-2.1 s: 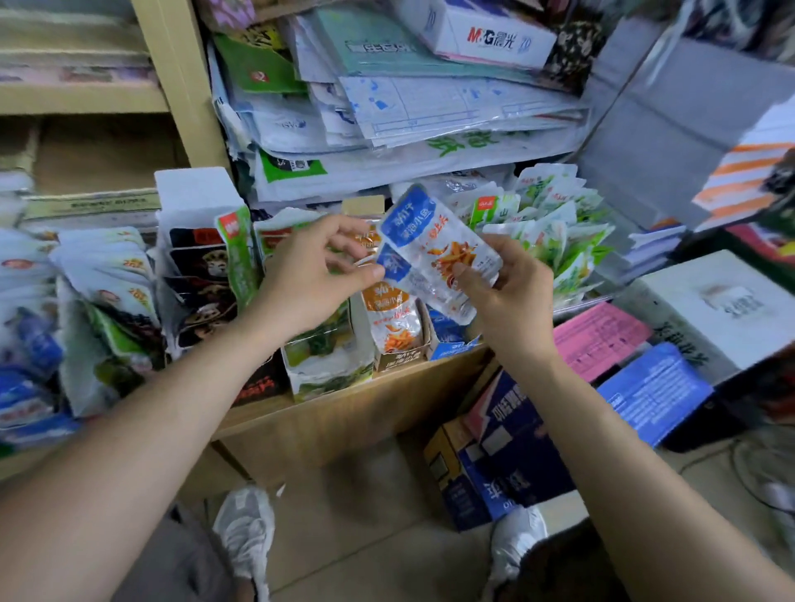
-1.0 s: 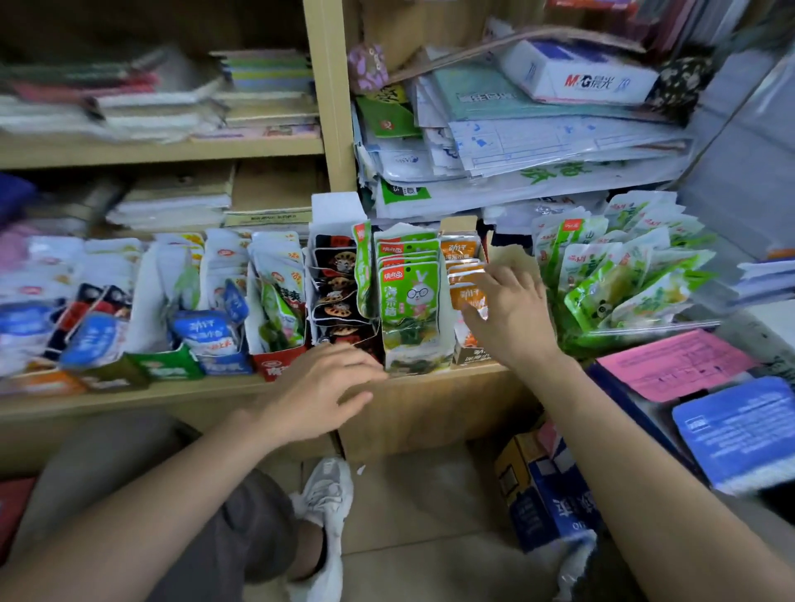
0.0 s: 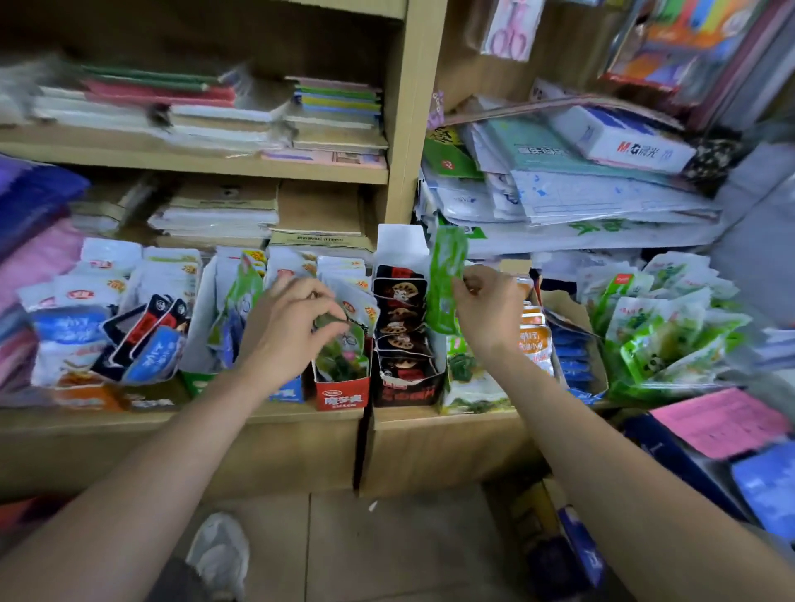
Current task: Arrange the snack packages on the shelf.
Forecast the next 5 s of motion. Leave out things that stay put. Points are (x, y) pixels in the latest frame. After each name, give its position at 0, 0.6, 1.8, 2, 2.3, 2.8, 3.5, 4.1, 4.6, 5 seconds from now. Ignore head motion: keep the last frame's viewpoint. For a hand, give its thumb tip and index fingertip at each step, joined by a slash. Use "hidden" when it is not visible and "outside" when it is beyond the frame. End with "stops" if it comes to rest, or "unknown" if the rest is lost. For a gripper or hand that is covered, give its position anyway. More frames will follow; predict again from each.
green rabbit snack packet: (445, 279) (476, 348) hidden hidden hidden hidden hidden hidden hidden hidden
green rabbit snack packet: (340, 348) (355, 304) (473, 336) stops
green rabbit snack packet: (241, 293) (241, 293) (241, 293) (241, 293) (241, 293) (251, 290) (258, 326) stops
pair of blue and white snack packets: hidden hidden hidden hidden hidden (270, 358) (258, 354) (256, 350) (222, 263) (293, 272)
left hand: (346, 325)/(343, 317) (333, 255)/(329, 251) (358, 386)/(349, 342) (343, 366)/(343, 343) (336, 301)/(330, 291) (264, 287)/(256, 262) (245, 366)/(234, 361) (242, 326)/(243, 327) (171, 269)/(176, 276) (241, 323)/(242, 284)
right hand: (459, 280)/(460, 301) (493, 356)/(502, 327) (473, 369)/(501, 331) (476, 359)/(499, 318) (401, 425)/(396, 378) (370, 413)/(366, 367) (284, 382)/(286, 327) (289, 331)/(290, 303) (246, 303)/(263, 276) (316, 286)/(316, 277)

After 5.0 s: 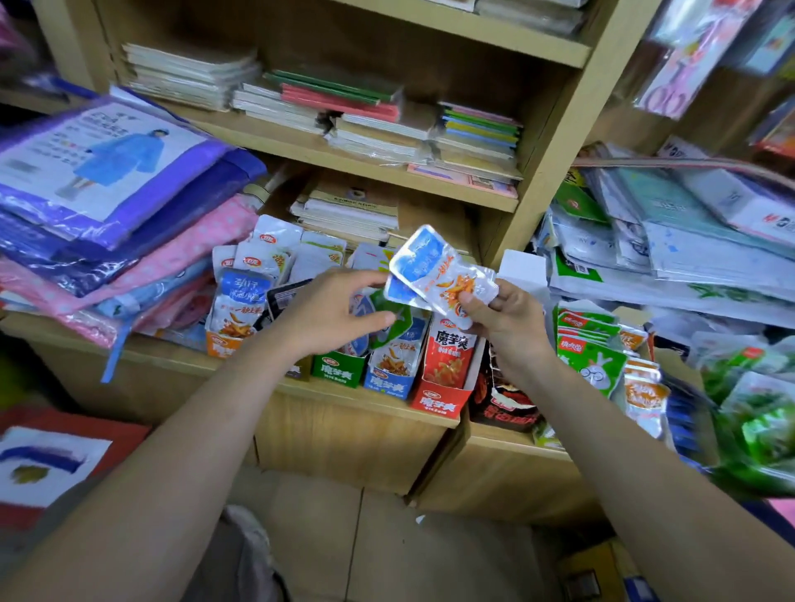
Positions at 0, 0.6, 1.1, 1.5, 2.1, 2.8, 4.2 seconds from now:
pair of blue and white snack packets: (440, 278) (541, 355) (653, 384) outside (716, 382) hidden hidden
pair of blue and white snack packets: (358, 325) (369, 322) (505, 358) (590, 367) (625, 374) (659, 383) (697, 395)
left hand: (392, 315)/(395, 280) (382, 300)/(375, 296) (487, 308)/(459, 341) (564, 329)/(558, 338) (597, 343)/(599, 337) (619, 352)/(617, 344) (581, 453)/(602, 433)
right hand: (461, 296)/(461, 287) (560, 374)/(556, 374) (680, 388)/(674, 408) outside (742, 394)/(737, 371) (688, 422)/(754, 346) (683, 439)/(717, 381)

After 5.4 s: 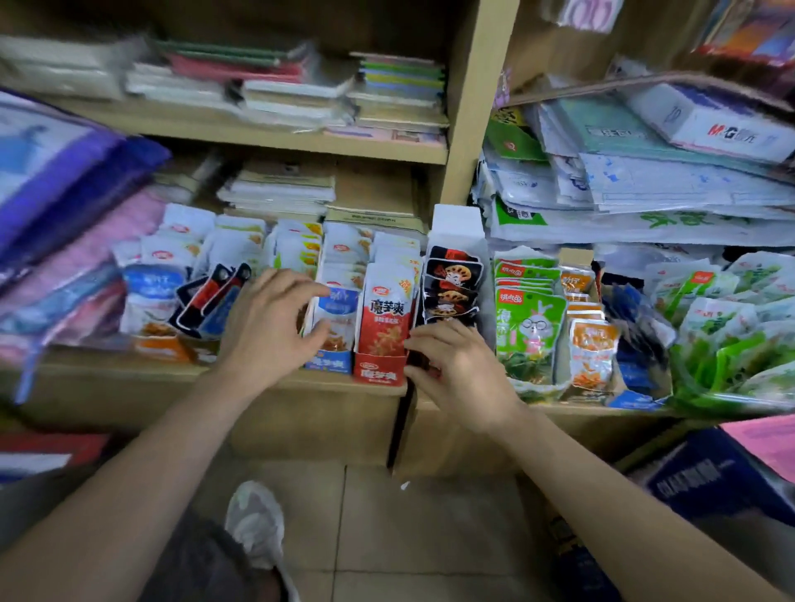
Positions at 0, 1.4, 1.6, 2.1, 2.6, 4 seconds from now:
green rabbit snack packet: hidden (330, 274) (404, 261) (527, 334) (523, 328) (524, 328)
blue and white snack packet: (335, 319) (335, 319) (335, 319) (335, 319) (337, 317) (413, 306)
left hand: (325, 321)/(321, 294) (266, 251)/(261, 226) (322, 320)/(326, 287) (353, 355)/(361, 320) (345, 323)/(345, 278) (402, 299)/(392, 277)
right hand: (408, 367)/(407, 342) (359, 268)/(357, 271) (432, 270)/(430, 266) (534, 350)/(559, 282) (498, 339)/(502, 308) (437, 321)/(441, 309)

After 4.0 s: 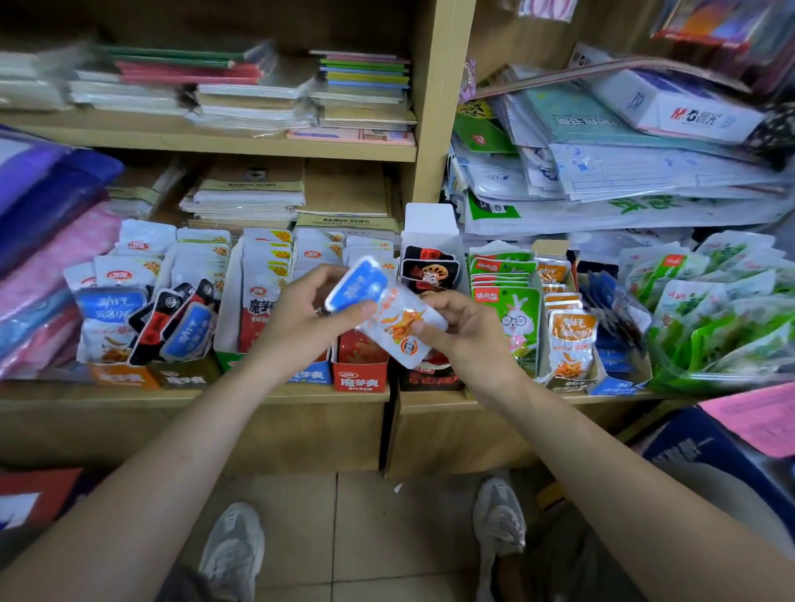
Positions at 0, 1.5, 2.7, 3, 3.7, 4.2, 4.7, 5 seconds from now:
blue and white snack packet: (388, 312) (599, 316) stops
red and white konjac snack packet: hidden (313, 320) (300, 282) (362, 221) (374, 272) (355, 335) stops
red and white konjac snack packet: (258, 315) (258, 315) (258, 315) (258, 315) (254, 211) (350, 270) (357, 285) (362, 279)
left hand: (375, 306)/(364, 284) (304, 339)/(303, 312) (270, 315)/(265, 253) (262, 274)/(252, 267) (208, 191)/(217, 197) (326, 250)/(329, 236) (325, 262)/(331, 259) (333, 285)/(330, 241)
right hand: (414, 325)/(418, 313) (391, 374)/(387, 350) (328, 244)/(337, 246) (411, 209)/(423, 215) (409, 244)/(414, 245) (411, 282)/(390, 242) (364, 289)/(373, 243) (381, 269)/(390, 252)

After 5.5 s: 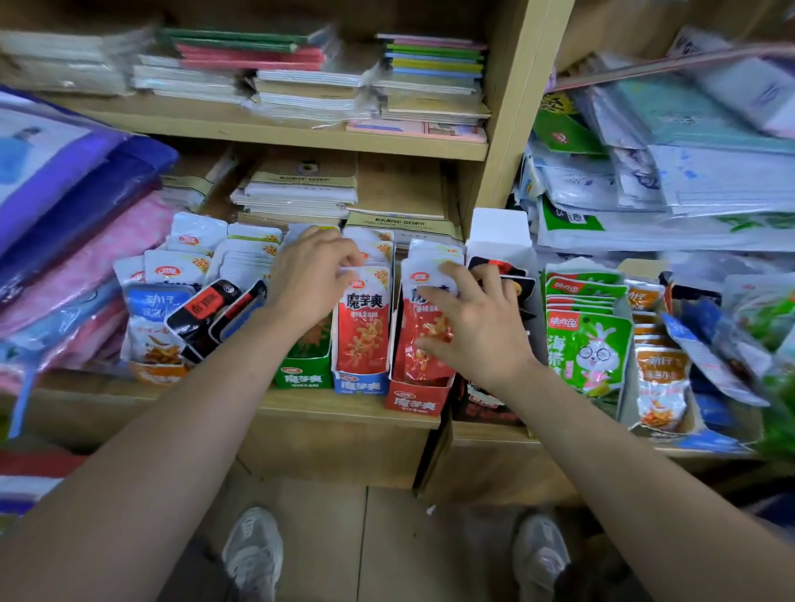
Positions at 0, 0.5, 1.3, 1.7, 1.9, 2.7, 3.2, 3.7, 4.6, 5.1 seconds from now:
red and white konjac snack packet: (429, 323) (425, 339) hidden hidden hidden hidden hidden hidden hidden hidden
red and white konjac snack packet: (364, 319) (365, 312) (411, 308) (420, 339) stops
blue and white snack packet: (239, 329) (239, 329) (239, 329) (232, 324) (228, 321) (213, 310) (280, 257) (299, 294) (615, 273) (657, 280)
bunch of black and red snack packets: (206, 313) (206, 313) (206, 313) (206, 313) (206, 313) (170, 319) (150, 323) (162, 303) (475, 217) (541, 263)
left hand: (360, 275)/(360, 261) (368, 291)/(362, 254) (402, 289)/(397, 266) (350, 287)/(358, 254) (280, 302)/(270, 250) (207, 284)/(189, 295) (215, 361)/(207, 304) (188, 290)/(180, 278) (414, 234)/(406, 218) (488, 266)/(486, 254)
right hand: (420, 346)/(429, 293) (426, 354)/(424, 311) (429, 331)/(440, 261) (420, 342)/(422, 284) (412, 330)/(421, 275) (231, 320)/(236, 272) (290, 253)/(304, 244) (306, 289)/(315, 275) (607, 270)/(619, 267) (642, 274)/(654, 271)

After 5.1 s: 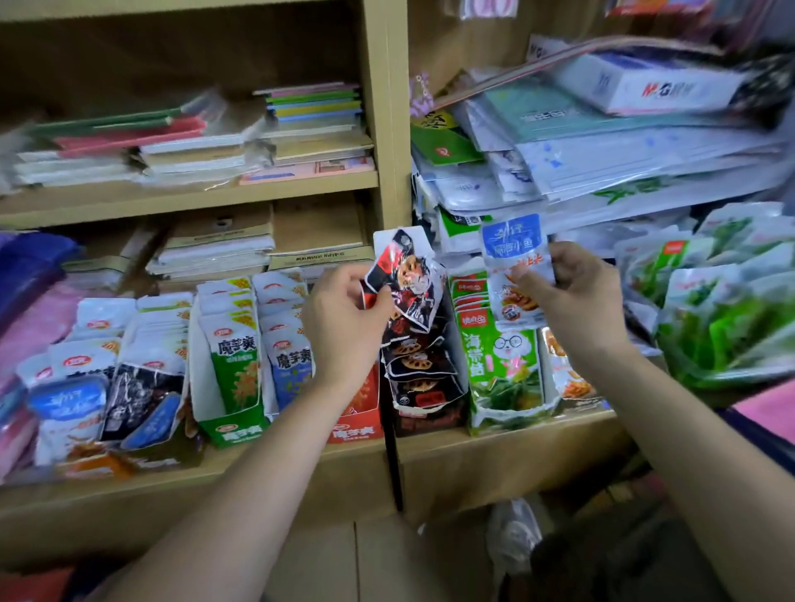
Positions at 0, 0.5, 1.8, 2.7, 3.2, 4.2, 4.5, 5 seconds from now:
blue and white snack packet: (518, 269) (492, 282) (511, 299) (480, 291) (276, 346) (470, 265) (645, 253) (619, 313)
bunch of black and red snack packets: (405, 279) (419, 308) (422, 306) (403, 305) (399, 306) (399, 306) hidden hidden
blue and white snack packet: (153, 423) (153, 423) (153, 423) (153, 423) (153, 416) (231, 318) (415, 307) (536, 274)
left hand: (384, 287)/(378, 276) (405, 323)/(362, 284) (415, 306)/(400, 265) (423, 355)/(431, 322) (167, 421)/(157, 384) (170, 324)/(175, 321) (369, 308)/(374, 308) (509, 272)/(518, 271)
right hand: (513, 265)/(521, 260) (489, 283)/(494, 275) (509, 295)/(508, 284) (477, 287)/(477, 278) (284, 343)/(284, 331) (474, 263)/(473, 249) (663, 248)/(650, 233) (606, 347)/(614, 327)

